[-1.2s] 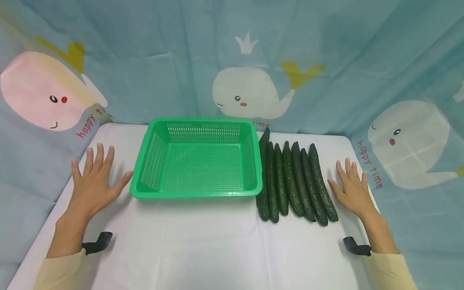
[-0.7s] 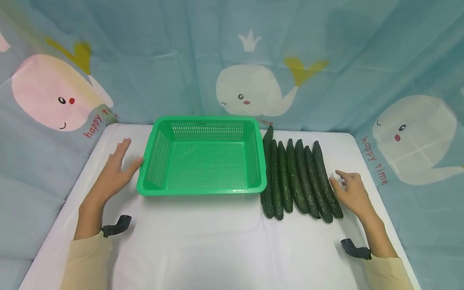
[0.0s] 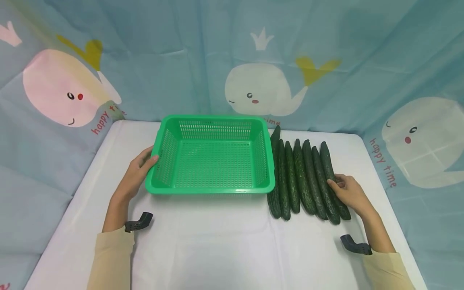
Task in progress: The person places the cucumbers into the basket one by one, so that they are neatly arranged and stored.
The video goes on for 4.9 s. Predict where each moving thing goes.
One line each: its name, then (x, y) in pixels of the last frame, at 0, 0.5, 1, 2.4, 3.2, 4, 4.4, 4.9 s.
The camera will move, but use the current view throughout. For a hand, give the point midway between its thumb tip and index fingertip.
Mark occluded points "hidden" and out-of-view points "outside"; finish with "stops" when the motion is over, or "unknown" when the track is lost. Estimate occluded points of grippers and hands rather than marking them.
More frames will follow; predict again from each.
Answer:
dark green cucumber: (332, 181) (333, 179) (336, 179) (284, 154) (228, 153) (217, 163) (214, 168) (213, 179)
right hand: (328, 178) (329, 176) (330, 177) (282, 158) (231, 156) (213, 164) (209, 169) (214, 167)

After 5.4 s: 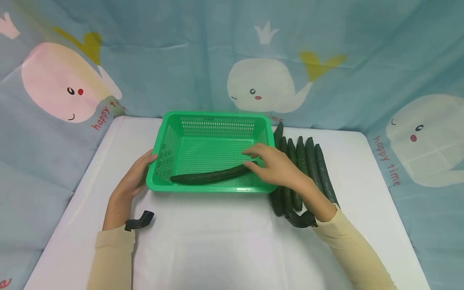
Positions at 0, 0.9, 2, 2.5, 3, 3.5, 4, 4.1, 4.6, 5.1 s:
dark green cucumber: (326, 177) (326, 177) (326, 177) (326, 177) (332, 183) (334, 181) (333, 182) (331, 181) (335, 177) (323, 160)
right hand: (238, 160) (280, 155) (325, 161) (324, 169) (324, 180) (328, 177) (327, 177) (327, 177) (330, 171) (318, 160)

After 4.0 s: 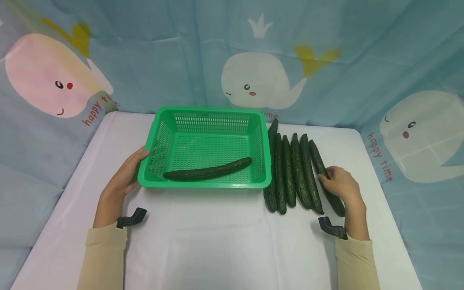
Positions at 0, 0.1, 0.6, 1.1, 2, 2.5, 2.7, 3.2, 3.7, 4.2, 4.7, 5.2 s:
dark green cucumber: (324, 178) (323, 178) (327, 173) (315, 157) (269, 148) (247, 148) (238, 151) (215, 156) (207, 165) (210, 178) stops
right hand: (320, 174) (320, 174) (323, 167) (312, 157) (268, 151) (249, 152) (241, 154) (219, 159) (208, 167) (220, 151) (240, 154) (256, 153)

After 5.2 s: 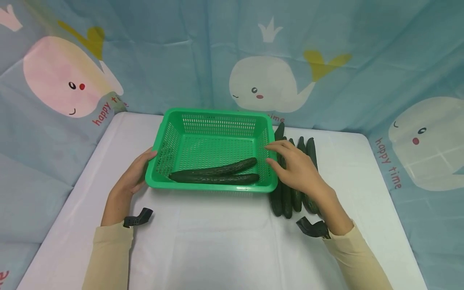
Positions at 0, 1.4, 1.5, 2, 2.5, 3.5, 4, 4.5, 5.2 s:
dark green cucumber: (312, 154) (312, 154) (312, 154) (312, 154) (317, 179) (320, 180) stops
right hand: (262, 155) (309, 159) (310, 160) (313, 165) (312, 168) (316, 167) (314, 168) (315, 170) (316, 173)

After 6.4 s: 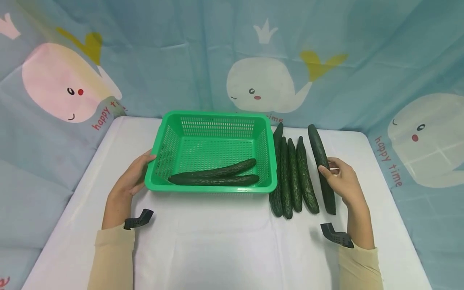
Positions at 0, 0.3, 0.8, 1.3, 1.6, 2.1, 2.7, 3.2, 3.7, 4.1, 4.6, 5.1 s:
dark green cucumber: (323, 169) (319, 165) (299, 152) (273, 143) (256, 139) (232, 138) (219, 140) (218, 146) (214, 161) stops
right hand: (320, 163) (316, 159) (295, 153) (270, 144) (254, 140) (229, 139) (213, 140) (209, 146) (210, 139) (219, 142) (234, 140) (250, 142)

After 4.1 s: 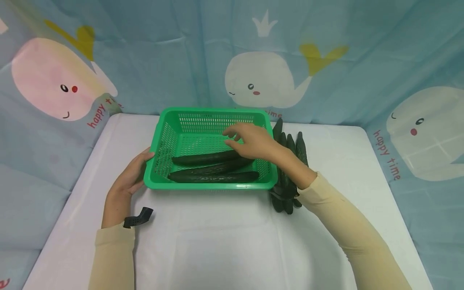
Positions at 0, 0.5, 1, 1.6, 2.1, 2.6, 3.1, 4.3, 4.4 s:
dark green cucumber: (302, 154) (302, 154) (302, 154) (302, 154) (302, 154) (302, 154) (305, 172) (309, 173) (310, 173)
right hand: (219, 140) (234, 137) (251, 139) (272, 143) (293, 153) (302, 155) (301, 161) (307, 162) (306, 162)

